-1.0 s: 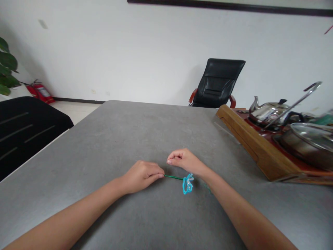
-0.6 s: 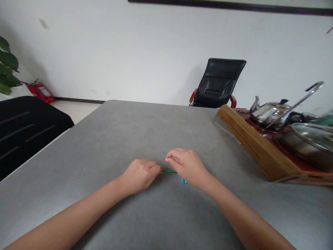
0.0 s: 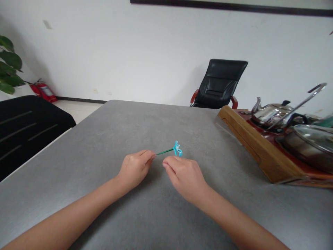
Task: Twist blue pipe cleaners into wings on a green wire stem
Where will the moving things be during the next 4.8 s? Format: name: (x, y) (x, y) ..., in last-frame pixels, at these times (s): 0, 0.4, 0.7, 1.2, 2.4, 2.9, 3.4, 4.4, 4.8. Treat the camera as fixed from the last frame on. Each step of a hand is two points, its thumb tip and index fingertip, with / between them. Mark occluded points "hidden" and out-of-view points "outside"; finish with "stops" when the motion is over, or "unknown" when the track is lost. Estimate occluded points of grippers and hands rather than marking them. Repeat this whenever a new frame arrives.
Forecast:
blue beaded flower on green wire stem: (172, 149) (169, 146) (174, 151) (182, 173) (173, 154) (168, 144) (176, 159) (164, 161) (168, 147)
left hand: (153, 157)/(154, 159) (155, 153)/(155, 159) (158, 157)/(159, 163) (161, 169)/(159, 174) (151, 157)/(151, 160) (153, 153)/(153, 158) (157, 163)/(159, 165) (154, 162)/(156, 165) (151, 154)/(151, 157)
right hand: (166, 164)/(164, 168) (166, 163)/(164, 167) (165, 161)/(166, 166) (166, 162)/(167, 165) (168, 163)/(167, 169) (165, 163)/(162, 167) (163, 162)/(164, 165) (171, 158)/(171, 163) (165, 163)/(162, 167)

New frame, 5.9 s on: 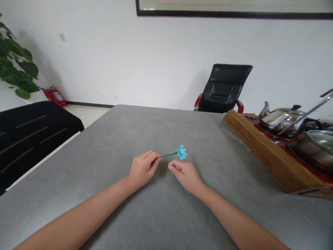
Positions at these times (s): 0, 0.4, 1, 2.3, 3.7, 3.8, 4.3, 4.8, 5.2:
blue beaded flower on green wire stem: (176, 153) (178, 155) (174, 152) (186, 171) (173, 146) (174, 146) (184, 164) (185, 179) (172, 166)
thin green thread: hidden hidden hidden (207, 187) hidden hidden hidden (173, 165) hidden
left hand: (159, 159)/(160, 161) (159, 161)/(161, 162) (159, 159)/(160, 162) (163, 169)/(166, 172) (156, 155)/(157, 159) (156, 154)/(157, 158) (162, 164)/(163, 170) (162, 172)/(161, 178) (158, 165)/(157, 170)
right hand: (171, 166)/(168, 171) (170, 166)/(168, 171) (170, 167)/(169, 171) (173, 159)/(174, 163) (171, 167)/(168, 173) (171, 166)/(168, 172) (172, 160)/(172, 166) (176, 156)/(176, 161) (178, 159)/(177, 165)

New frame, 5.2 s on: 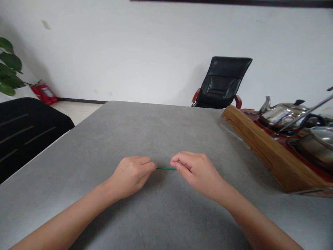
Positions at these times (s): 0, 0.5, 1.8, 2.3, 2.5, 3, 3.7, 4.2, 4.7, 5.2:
blue beaded flower on green wire stem: (168, 169) (170, 151) (185, 188) (183, 189) (182, 186) (170, 161) (169, 148) (180, 166) (182, 187) (170, 163)
thin green thread: hidden hidden hidden hidden hidden hidden hidden (192, 188) (168, 171) (192, 188)
left hand: (152, 168)/(151, 174) (149, 159)/(150, 163) (159, 179)/(158, 187) (158, 180)/(157, 188) (157, 179)/(157, 185) (150, 165)/(152, 169) (149, 157)/(149, 163) (155, 168)/(155, 175) (157, 180)/(154, 187) (150, 166)/(150, 170)
right hand: (174, 163)/(173, 169) (169, 170)/(167, 175) (169, 163)/(167, 166) (171, 163)/(170, 168) (173, 162)/(171, 168) (174, 169)/(171, 176) (169, 169)/(166, 174) (169, 161)/(170, 167) (171, 159)/(172, 163) (174, 158)/(174, 163)

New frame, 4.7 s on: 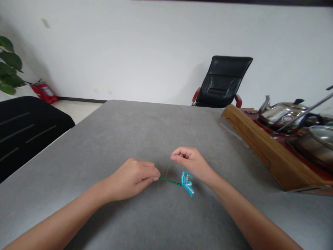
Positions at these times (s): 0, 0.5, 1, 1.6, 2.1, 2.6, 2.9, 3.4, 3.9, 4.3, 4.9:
blue beaded flower on green wire stem: (182, 184) (170, 161) (168, 147) (176, 156) (183, 183) (177, 172) (168, 161) (170, 148) (179, 160) (184, 183) (180, 182)
thin green thread: (168, 169) (192, 185) (191, 186) (191, 186) (188, 185) (185, 184) (185, 181) (186, 181) (187, 180) hidden hidden
left hand: (157, 178)/(154, 185) (150, 164)/(150, 168) (147, 155)/(148, 159) (153, 160)/(152, 168) (158, 175)/(156, 184) (154, 169)/(153, 174) (150, 162)/(150, 168) (149, 155)/(148, 161) (155, 163)/(153, 169) (157, 175)/(157, 183) (156, 176)/(155, 182)
right hand: (171, 157)/(172, 161) (174, 156)/(174, 161) (167, 170)/(167, 176) (167, 165)/(169, 170) (171, 159)/(172, 163) (175, 156)/(177, 162) (173, 166)/(173, 172) (169, 172)/(168, 179) (169, 165)/(172, 170) (170, 163)/(172, 167) (173, 159)/(173, 164)

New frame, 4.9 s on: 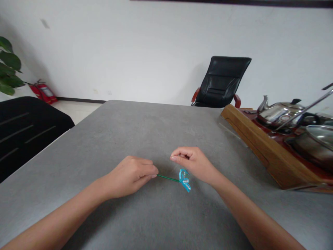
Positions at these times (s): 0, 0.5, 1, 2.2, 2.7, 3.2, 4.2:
blue beaded flower on green wire stem: (179, 181) (172, 169) (169, 151) (181, 185) (174, 172) (169, 151) (181, 185)
left hand: (155, 174)/(154, 181) (150, 166)/(148, 173) (147, 155)/(148, 160) (156, 177)/(153, 186) (151, 168)/(149, 174) (146, 155)/(149, 159) (156, 175)/(153, 185)
right hand: (172, 158)/(172, 163) (175, 161)/(174, 169) (171, 172)/(170, 179) (170, 160)/(171, 165) (172, 159)/(172, 165) (168, 169)/(165, 175) (169, 160)/(170, 165)

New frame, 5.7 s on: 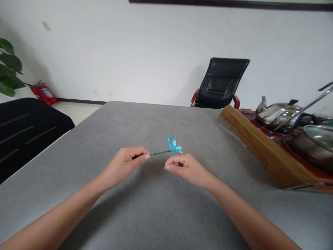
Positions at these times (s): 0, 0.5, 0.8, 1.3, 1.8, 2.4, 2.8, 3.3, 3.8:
blue beaded flower on green wire stem: (170, 150) (181, 181) (177, 182) (166, 158) (167, 148) (178, 164) (179, 183) (170, 165) (168, 148)
left hand: (150, 157)/(147, 164) (155, 175)/(153, 184) (154, 175)/(151, 182) (148, 160)/(148, 165) (148, 154)/(148, 160) (153, 164)/(152, 171) (155, 174)/(153, 184) (150, 164)/(150, 170) (148, 155)/(148, 160)
right hand: (166, 168)/(166, 173) (168, 163)/(169, 168) (170, 160)/(171, 165) (171, 163)/(171, 169) (168, 165)/(165, 172) (166, 165)/(168, 169) (169, 161)/(171, 166) (172, 159)/(173, 166) (169, 164)/(166, 170)

